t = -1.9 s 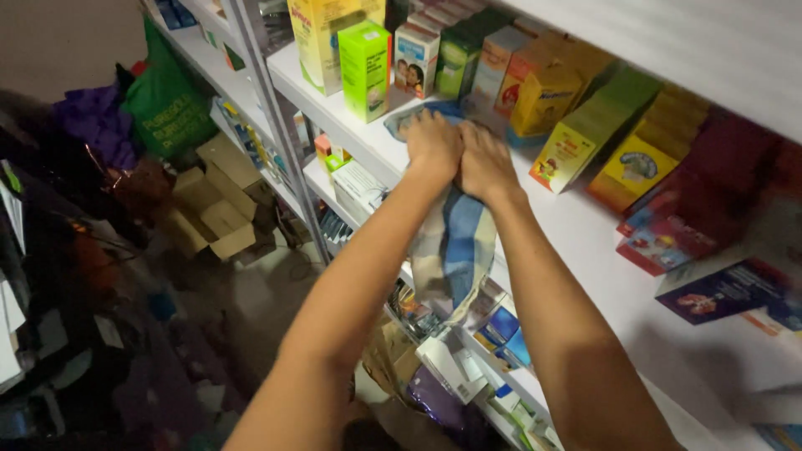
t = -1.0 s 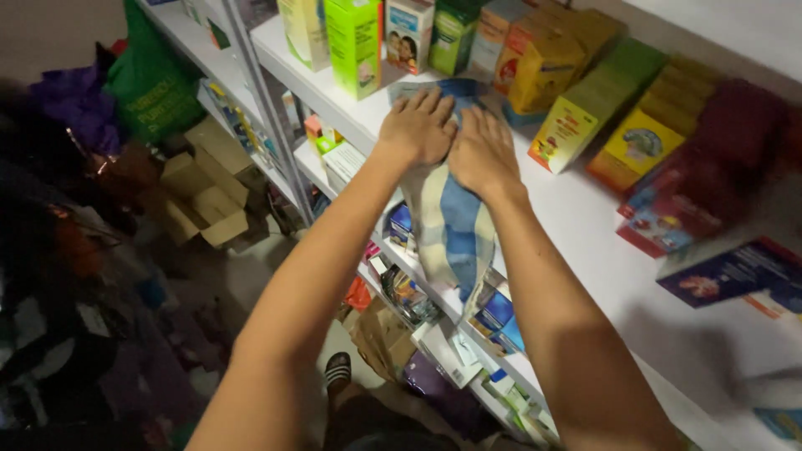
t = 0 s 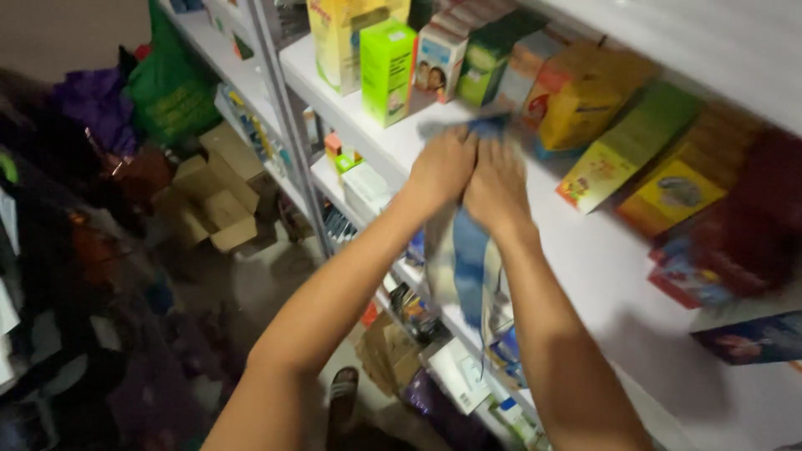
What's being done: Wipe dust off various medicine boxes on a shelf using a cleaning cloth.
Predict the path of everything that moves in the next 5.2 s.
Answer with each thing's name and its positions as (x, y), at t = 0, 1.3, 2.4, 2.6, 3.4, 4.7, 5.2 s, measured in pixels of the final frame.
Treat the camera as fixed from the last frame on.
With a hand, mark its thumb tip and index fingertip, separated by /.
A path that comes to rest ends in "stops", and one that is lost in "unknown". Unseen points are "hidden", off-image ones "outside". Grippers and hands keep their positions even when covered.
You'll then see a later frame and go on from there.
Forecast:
blue and cream checked cloth: (464, 225) (421, 92) (585, 263) (527, 209) (502, 188) (508, 187) (511, 197)
left hand: (470, 150)/(468, 139) (402, 108)/(402, 107) (447, 121)/(433, 127) (449, 123)/(437, 129) (453, 118)/(447, 121) (463, 129)/(471, 120) (461, 123)/(468, 108)
right hand: (476, 169)/(486, 133) (416, 149)/(422, 105) (558, 298)/(578, 255) (503, 245)/(511, 212) (465, 201)/(491, 207) (482, 210)/(495, 194) (492, 221)/(501, 219)

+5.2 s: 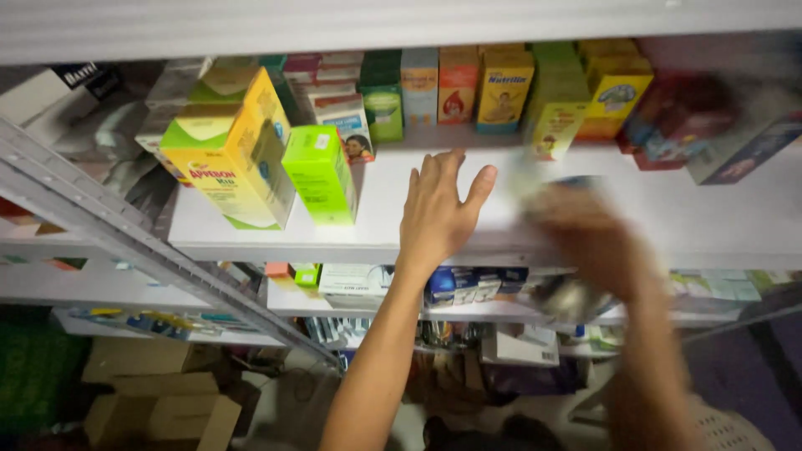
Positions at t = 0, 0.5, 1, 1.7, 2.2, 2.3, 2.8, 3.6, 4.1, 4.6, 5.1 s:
blue and cream checked cloth: (551, 200) (616, 210) (557, 238) (474, 177) (503, 189) (523, 229) (561, 256) (551, 190) (571, 203) (590, 208) (651, 228)
left hand: (491, 176)/(459, 153) (460, 166)/(455, 164) (462, 172)/(451, 168) (464, 157)/(447, 156) (468, 160)/(452, 163) (479, 157)/(456, 163) (490, 143)/(461, 155) (472, 144)/(459, 152) (472, 142)/(461, 146) (478, 130)/(467, 141) (637, 230)/(599, 195)
right hand: (557, 234)/(556, 225) (625, 226)/(626, 206) (578, 257)/(567, 230) (459, 231)/(450, 186) (485, 219)/(494, 172) (480, 220)/(487, 168) (490, 244)/(494, 174) (538, 283)/(524, 164) (546, 238)/(529, 172) (569, 231)/(546, 176) (687, 199)/(626, 173)

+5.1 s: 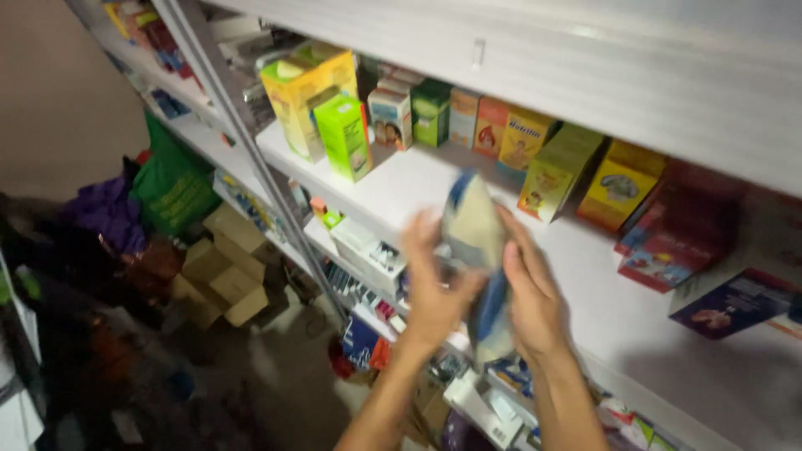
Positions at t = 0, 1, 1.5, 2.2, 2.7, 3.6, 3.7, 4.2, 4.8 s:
blue and cream checked cloth: (477, 257) (436, 240) (428, 239) (440, 201) (470, 244) (499, 306) (513, 322) (489, 352) (527, 370)
left hand: (466, 252)/(441, 209) (447, 205)/(422, 177) (440, 216)/(429, 186) (459, 233)/(452, 201) (447, 236)/(458, 251) (456, 275)/(491, 299) (496, 313)/(508, 309) (456, 301)/(483, 309) (480, 307)/(487, 303)
right hand: (506, 244)/(491, 213) (449, 265)/(464, 222) (453, 293)/(478, 215) (429, 272)/(478, 227) (447, 278)/(467, 225) (528, 361)/(539, 293) (556, 342)/(560, 270) (561, 440)/(566, 336) (550, 410)/(540, 317)

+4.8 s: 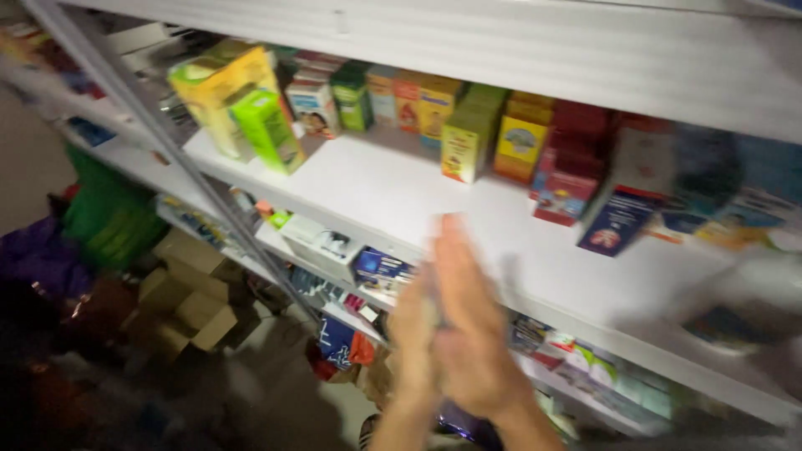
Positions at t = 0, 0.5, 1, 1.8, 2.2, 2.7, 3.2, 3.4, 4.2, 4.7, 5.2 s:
blue and cream checked cloth: (432, 307) (449, 269) (370, 305) (370, 171) (370, 186) (389, 186) (392, 188) (391, 188) (352, 178) stops
large yellow Appebon Kid box: (213, 110) (213, 110) (213, 110) (213, 110) (213, 110) (213, 110) (187, 117) (197, 113) (209, 112) stops
left hand: (395, 263)/(405, 260) (400, 263)/(428, 253) (370, 320)/(371, 287) (236, 198)/(217, 183) (210, 139)/(168, 120) (227, 144)/(182, 119) (206, 145)/(178, 129) (216, 144)/(183, 125) (266, 154)/(231, 124) (254, 146)/(239, 103) (258, 151)/(241, 104)
right hand: (433, 327)/(420, 251) (504, 315)/(478, 277) (409, 344)/(412, 312) (380, 202)/(387, 184) (368, 192)/(386, 177) (388, 188)/(411, 177) (393, 186)/(412, 178) (390, 183)/(411, 179) (350, 176)/(369, 169) stops

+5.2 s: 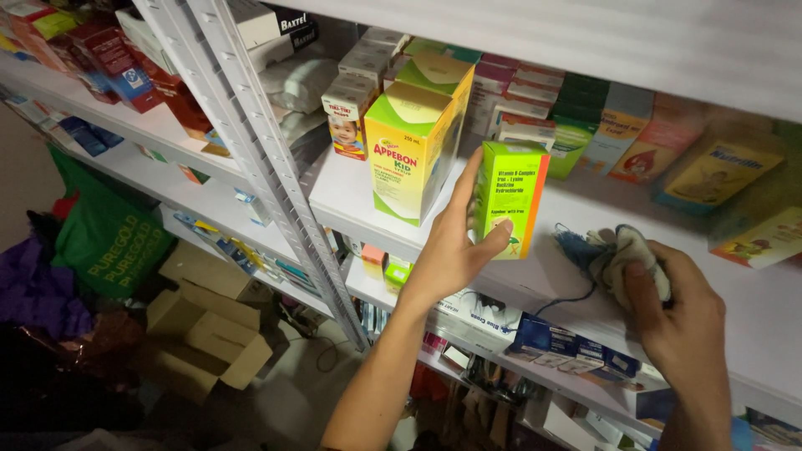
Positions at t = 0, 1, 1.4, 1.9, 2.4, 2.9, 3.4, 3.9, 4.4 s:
blue and cream checked cloth: (614, 261) (623, 267) (613, 264) (615, 265) outside outside outside outside outside
lime green medicine box: (510, 200) (488, 188) (485, 189) (461, 181) (452, 190) stops
left hand: (511, 226)/(479, 148) (502, 218)/(458, 176) (505, 215)/(449, 182) (492, 215)/(414, 191) (734, 414)/(702, 362) outside outside outside outside
right hand: (634, 267)/(642, 251) (639, 273)/(643, 253) (635, 272)/(644, 250) (638, 274)/(643, 253) outside outside outside outside outside

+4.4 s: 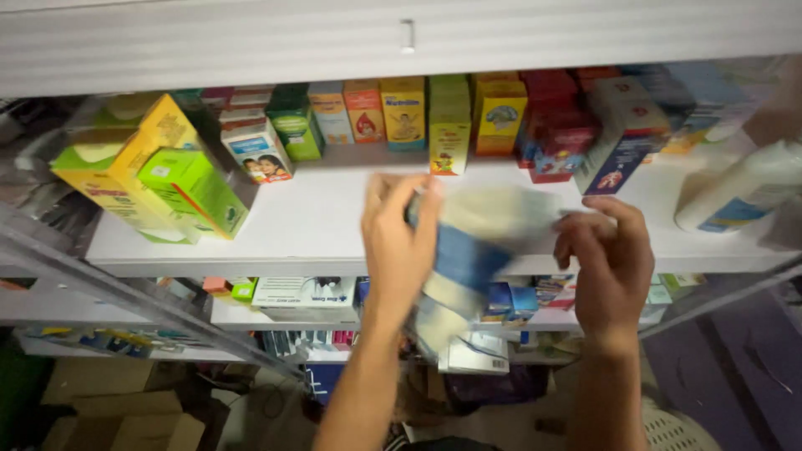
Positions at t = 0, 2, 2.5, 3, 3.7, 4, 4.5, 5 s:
blue and cream checked cloth: (474, 257) (466, 204) (444, 225) (438, 232) (418, 250) stops
left hand: (435, 190)/(428, 182) (469, 199)/(452, 193) (456, 207)/(440, 201) (463, 201)/(429, 176) (460, 184)/(434, 181) (456, 173)/(426, 165) (457, 182)/(426, 178) (456, 184)/(431, 159)

